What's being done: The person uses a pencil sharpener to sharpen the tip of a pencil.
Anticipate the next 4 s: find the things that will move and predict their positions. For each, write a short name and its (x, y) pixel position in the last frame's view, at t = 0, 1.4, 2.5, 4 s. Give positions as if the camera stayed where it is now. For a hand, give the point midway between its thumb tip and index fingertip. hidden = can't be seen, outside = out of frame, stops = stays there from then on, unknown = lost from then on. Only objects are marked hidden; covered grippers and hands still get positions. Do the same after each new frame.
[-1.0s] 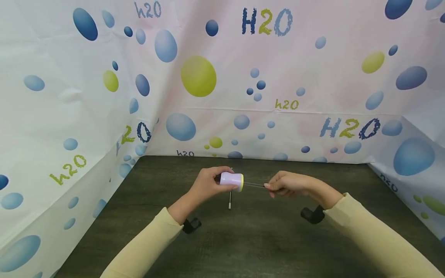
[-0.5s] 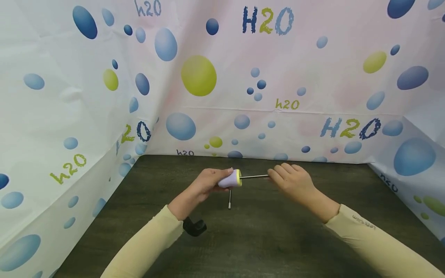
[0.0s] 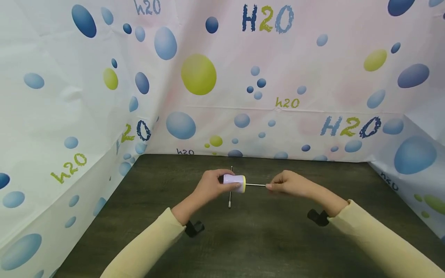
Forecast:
lilac and yellow pencil sharpener: (233, 182) (226, 176) (230, 179) (235, 184)
dark pencil with white eraser: (269, 186) (265, 173) (266, 178) (271, 188)
left hand: (236, 182) (230, 173) (233, 176) (237, 185)
right hand: (268, 190) (264, 175) (265, 178) (269, 192)

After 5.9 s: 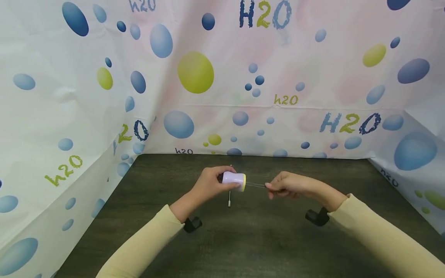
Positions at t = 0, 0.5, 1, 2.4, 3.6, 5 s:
dark pencil with white eraser: (269, 187) (267, 176) (269, 178) (266, 183) (269, 188) hidden
right hand: (268, 192) (261, 180) (264, 178) (264, 189) (265, 192) unknown

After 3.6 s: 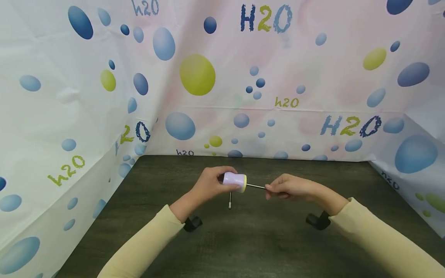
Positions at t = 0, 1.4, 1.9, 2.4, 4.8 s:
dark pencil with white eraser: (270, 189) hidden (267, 180) (266, 183) hidden

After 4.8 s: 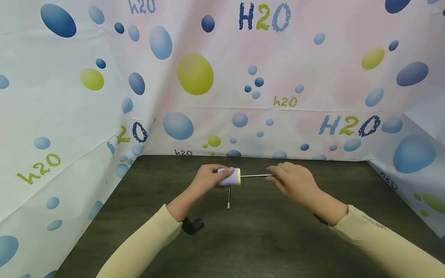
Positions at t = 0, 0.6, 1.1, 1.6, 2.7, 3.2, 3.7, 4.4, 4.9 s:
lilac and yellow pencil sharpener: (228, 176) (229, 182) (229, 180) hidden (209, 173) (207, 177) (205, 179) stops
dark pencil with white eraser: hidden (266, 191) (263, 190) (272, 185) (270, 184) (273, 183) (272, 180) (266, 178) (263, 183)

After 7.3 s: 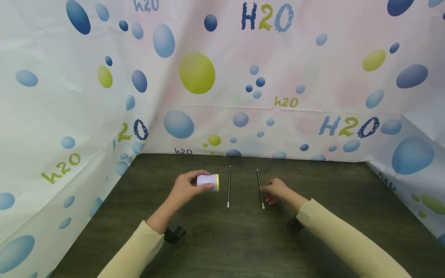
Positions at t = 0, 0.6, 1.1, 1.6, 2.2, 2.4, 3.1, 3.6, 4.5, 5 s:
dark pencil with white eraser: (229, 186) (229, 186) (229, 186) (229, 186) (229, 186) (230, 186) (232, 184) (229, 183) (239, 181) (246, 185)
right hand: (262, 191) (261, 187) (243, 186) (232, 184) (230, 185) (228, 189) (230, 187) (229, 184) (239, 182) (247, 187)

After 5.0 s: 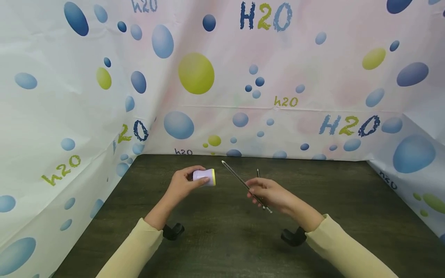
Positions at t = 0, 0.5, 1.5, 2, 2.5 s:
lilac and yellow pencil sharpener: (204, 178) (209, 179) (220, 184) (221, 182) (225, 187)
dark pencil with white eraser: (245, 185) (250, 189) (255, 184) (257, 181) (261, 197)
left hand: (206, 176) (211, 177) (225, 185) (226, 179) (229, 185)

